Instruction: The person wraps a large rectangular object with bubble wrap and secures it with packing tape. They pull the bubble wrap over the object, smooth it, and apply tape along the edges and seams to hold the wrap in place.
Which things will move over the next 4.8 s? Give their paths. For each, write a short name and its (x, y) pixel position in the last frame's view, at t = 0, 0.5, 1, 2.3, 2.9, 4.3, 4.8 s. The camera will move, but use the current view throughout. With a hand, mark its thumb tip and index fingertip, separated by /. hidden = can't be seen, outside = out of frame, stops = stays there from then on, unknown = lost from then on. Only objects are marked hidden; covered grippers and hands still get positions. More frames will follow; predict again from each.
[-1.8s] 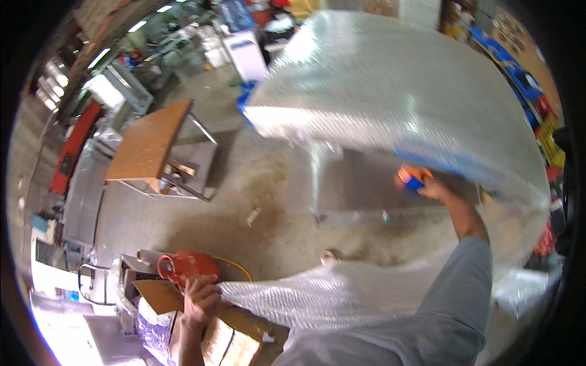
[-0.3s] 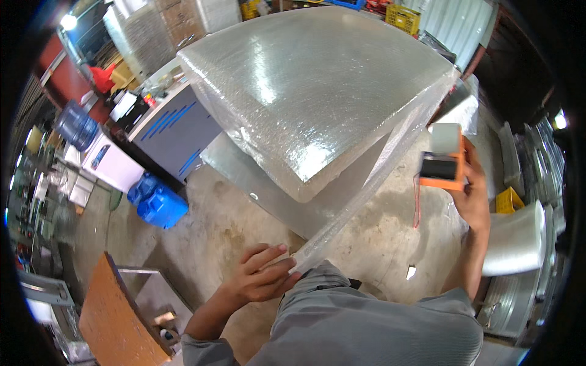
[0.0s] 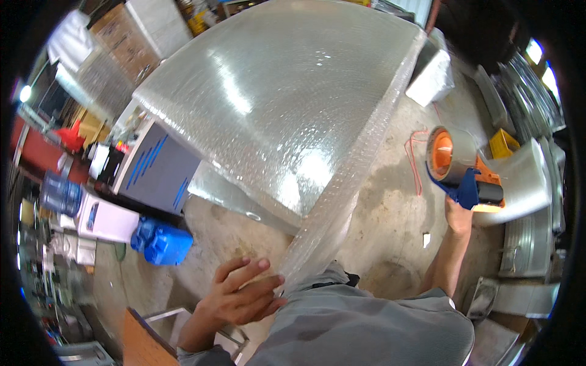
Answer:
orange and blue tape dispenser: (462, 171) (400, 290) (235, 229) (268, 201) stops
large bubble wrap sheet: (288, 124) (262, 115) (248, 111) (248, 99) (247, 108) (248, 105) (247, 80)
left hand: (281, 296)/(267, 299) (253, 269)/(248, 257) (248, 208)/(250, 203) (259, 219)/(270, 228) (309, 233)/(346, 217) (336, 217)/(357, 202) (334, 222)/(363, 206)
right hand: (450, 185)/(458, 172) (414, 276)/(411, 255) (233, 241)/(254, 228) (260, 236)/(283, 237) (326, 279)/(327, 292) (313, 249)/(338, 270) (333, 267)/(324, 279)

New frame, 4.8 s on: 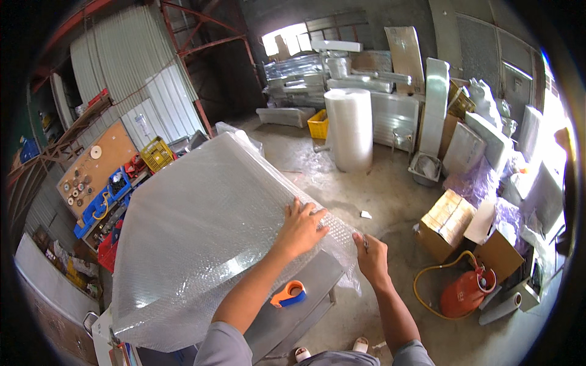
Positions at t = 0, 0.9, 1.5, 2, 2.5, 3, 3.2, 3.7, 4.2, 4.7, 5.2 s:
orange and blue tape dispenser: (289, 294) (289, 294) (289, 294) (289, 294) (289, 294) (289, 294) (289, 294) (288, 315) (327, 272) (275, 307) (258, 312)
large bubble wrap sheet: (206, 233) (221, 250) (217, 242) (218, 233) (218, 220) (220, 228) (220, 228) (230, 224) (232, 221) (228, 224) (217, 231)
left hand: (326, 230)/(323, 211) (322, 228)/(321, 200) (321, 226)/(324, 197) (327, 243)/(338, 220) (308, 256)/(312, 254) (287, 262)/(304, 259) (285, 262)/(313, 252) (279, 265)/(308, 230) (278, 263)/(308, 228) (282, 262)/(310, 227) (289, 262)/(316, 239)
right hand: (354, 236)/(363, 249) (344, 275)/(357, 279) (317, 280)/(332, 285) (282, 267)/(295, 274) (259, 271)/(281, 266) (265, 305)/(279, 289) (296, 311)/(297, 298) (291, 326)/(296, 319) (354, 274)/(334, 285) (296, 295)/(273, 308) (278, 303)/(259, 315)

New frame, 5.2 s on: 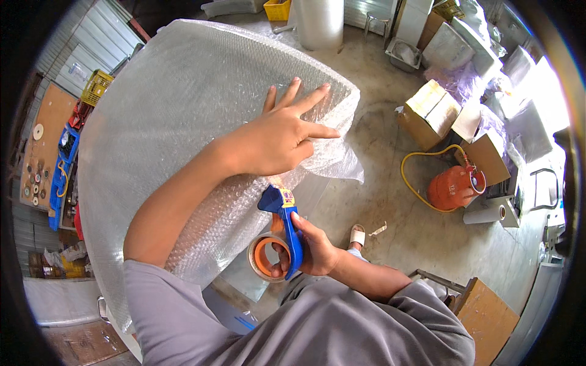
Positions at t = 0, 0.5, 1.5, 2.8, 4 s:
orange and blue tape dispenser: (277, 233) (283, 241) (411, 209) (359, 8) (293, 80)
large bubble wrap sheet: (188, 128) (182, 136) (191, 127) (191, 127) (195, 158)
left hand: (302, 149)/(342, 112) (284, 164)/(332, 100) (244, 198)/(237, 140) (355, 64)/(350, 63) (306, 154)/(315, 197)
right hand: (296, 210)/(272, 232) (309, 211)/(278, 235) (390, 204)/(381, 219) (380, 37)/(351, 31) (289, 70)/(253, 71)

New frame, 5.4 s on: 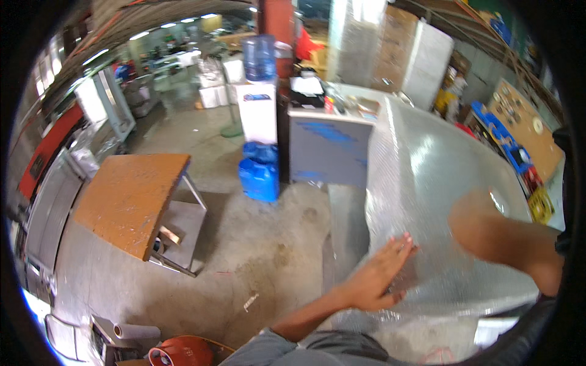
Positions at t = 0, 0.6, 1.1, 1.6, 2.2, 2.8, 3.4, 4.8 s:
orange and blue tape dispenser: hidden (466, 214) (464, 307) (496, 285) (483, 234) (499, 254) (497, 237) (458, 236)
large bubble wrap sheet: (435, 201) (427, 249) stops
left hand: (401, 291)/(411, 240) (426, 294)/(412, 249) (427, 341)/(433, 316) (430, 329)/(431, 320) (429, 296)/(420, 310) (428, 297)/(433, 284) (433, 295)/(439, 284) (474, 284)/(464, 268)
right hand: (466, 237)/(466, 231) (469, 224)/(475, 208) (478, 307)/(476, 281) (499, 294)/(508, 263) (484, 241)/(492, 213) (485, 287)/(482, 282) (476, 274)/(473, 258) (448, 268)/(439, 257)

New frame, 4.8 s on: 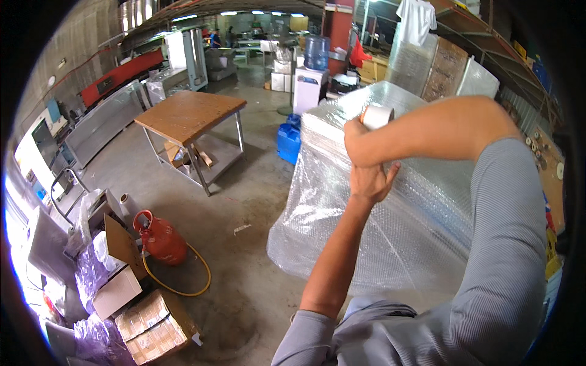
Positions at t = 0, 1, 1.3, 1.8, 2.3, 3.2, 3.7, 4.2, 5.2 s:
orange and blue tape dispenser: (374, 116) (387, 134) (374, 145) (372, 147) (400, 139) (482, 202) (469, 201) (475, 222) (478, 182)
left hand: (397, 164)/(383, 143) (391, 156)/(378, 130) (370, 164)/(365, 138) (374, 171)/(368, 144) (383, 180)/(378, 150) (396, 150)/(371, 134) (430, 206)/(433, 196) (431, 239)/(442, 223) (406, 240)/(408, 235)
right hand: (372, 146)/(364, 138) (360, 144)/(359, 135) (353, 162)/(353, 147) (358, 157)/(359, 140) (378, 155)/(385, 154) (491, 218)/(492, 212) (482, 213)/(475, 195) (489, 226)/(476, 213) (489, 181)/(482, 167)

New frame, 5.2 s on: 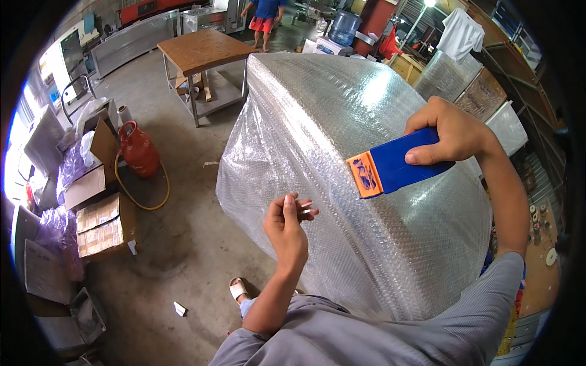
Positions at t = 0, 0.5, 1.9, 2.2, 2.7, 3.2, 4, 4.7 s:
orange and blue tape dispenser: (399, 162) (394, 166) (385, 173) (386, 172) (411, 163) (431, 161) (421, 157) (394, 185)
left hand: (285, 197)/(296, 196) (330, 201)/(303, 191) (365, 229)/(337, 183) (368, 229)/(341, 178) (373, 226)/(361, 177) (380, 224)/(372, 191) (388, 222)/(379, 185) (373, 221)/(373, 186)
right hand: (412, 163)/(418, 149) (402, 163)/(406, 162) (393, 170)/(390, 170) (395, 170)/(392, 169) (415, 163)/(422, 159) (427, 162)/(444, 155) (391, 193)/(391, 186) (368, 214)/(370, 208)

